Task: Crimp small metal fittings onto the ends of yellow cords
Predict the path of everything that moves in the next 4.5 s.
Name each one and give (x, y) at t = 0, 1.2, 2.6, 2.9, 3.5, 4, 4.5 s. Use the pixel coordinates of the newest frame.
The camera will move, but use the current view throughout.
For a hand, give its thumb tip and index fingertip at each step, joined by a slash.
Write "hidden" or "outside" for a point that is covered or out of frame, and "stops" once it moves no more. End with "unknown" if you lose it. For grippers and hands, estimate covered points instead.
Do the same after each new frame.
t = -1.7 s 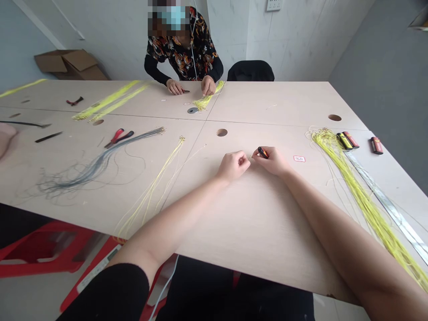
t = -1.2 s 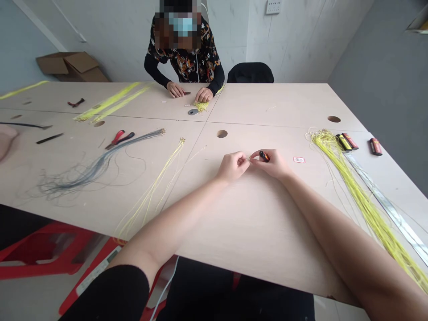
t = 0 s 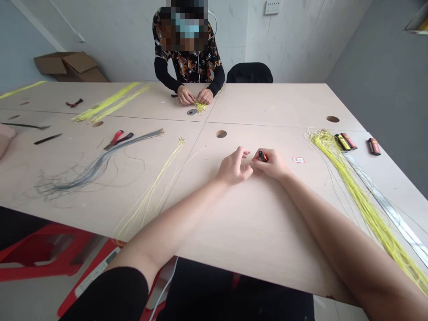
left hand: (247, 167)/(249, 157) (245, 166)/(250, 165) (252, 164)/(250, 166) (249, 163)/(249, 167) (248, 164)/(247, 169) stops

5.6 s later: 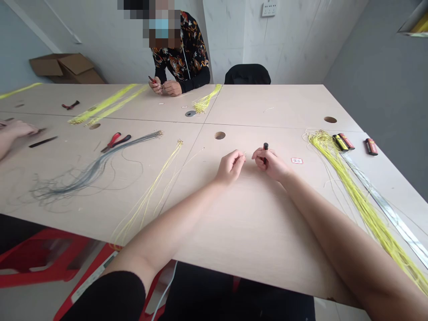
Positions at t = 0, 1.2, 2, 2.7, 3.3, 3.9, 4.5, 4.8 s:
orange and black lighter: (265, 154) (253, 163) (252, 163) (252, 163) (252, 163) (255, 161) (265, 154) (264, 155)
right hand: (256, 154)/(257, 158) (249, 163)/(255, 170) (248, 162)/(254, 169) (246, 161)/(254, 169) (247, 162)/(254, 169) (247, 157)/(254, 166) (249, 155)/(250, 157) (248, 154)/(249, 159)

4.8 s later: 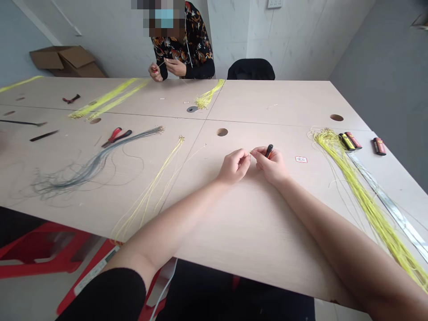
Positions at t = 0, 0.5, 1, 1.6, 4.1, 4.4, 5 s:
orange and black lighter: (268, 152) (270, 151) (268, 152) (266, 153) outside hidden hidden
thin yellow cord: (250, 153) (250, 152) (250, 153) (250, 154) (298, 184) (206, 260) (205, 259)
left hand: (251, 157)/(246, 164) (251, 156)/(244, 164) (251, 157)/(245, 164) (250, 160)/(243, 168) (236, 142)/(235, 158) (240, 149)/(237, 160) (242, 153)/(237, 162)
right hand: (252, 152)/(253, 156) (253, 150)/(254, 154) (252, 153)/(252, 155) (251, 153)/(252, 156) (401, 241)/(398, 240) unknown

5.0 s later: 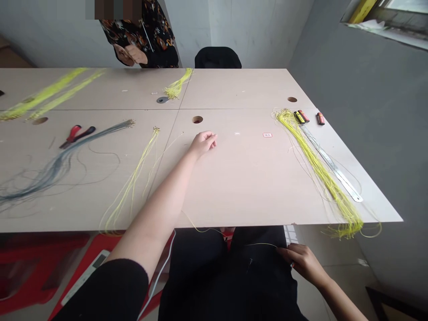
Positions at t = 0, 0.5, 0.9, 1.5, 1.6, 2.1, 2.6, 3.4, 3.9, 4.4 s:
orange and black lighter: hidden hidden hidden hidden hidden (286, 256) (285, 261) (282, 271) (282, 279) (277, 277)
right hand: (286, 251)/(276, 252) (285, 249)/(279, 251) (287, 248)/(278, 250) (285, 249)/(281, 254) (284, 249)/(280, 253) (281, 244)/(279, 250) (278, 242)/(274, 246) (268, 261)/(266, 269) (270, 267)/(267, 275) (265, 266)/(262, 274)

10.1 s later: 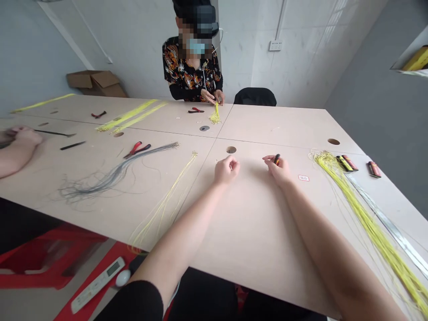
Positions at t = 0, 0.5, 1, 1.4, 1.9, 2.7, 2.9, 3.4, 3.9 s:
orange and black lighter: (276, 160) (276, 159) (272, 160) (270, 162) (267, 165) (263, 170) stops
thin yellow cord: hidden (190, 181) (189, 182) (246, 169) (246, 168) (250, 172) stops
left hand: (236, 163)/(234, 166) (213, 164)/(213, 162) (218, 159)/(219, 161) (246, 166)/(245, 170) (246, 166)/(245, 170) (248, 170)/(247, 172) stops
right hand: (267, 159)/(266, 157) (264, 163)/(263, 162) (262, 163)/(260, 163) (260, 165)/(258, 166) (257, 168)/(255, 168) (255, 173)/(250, 174) (254, 173)/(250, 174) (254, 175)/(250, 176) (253, 174)/(252, 177)

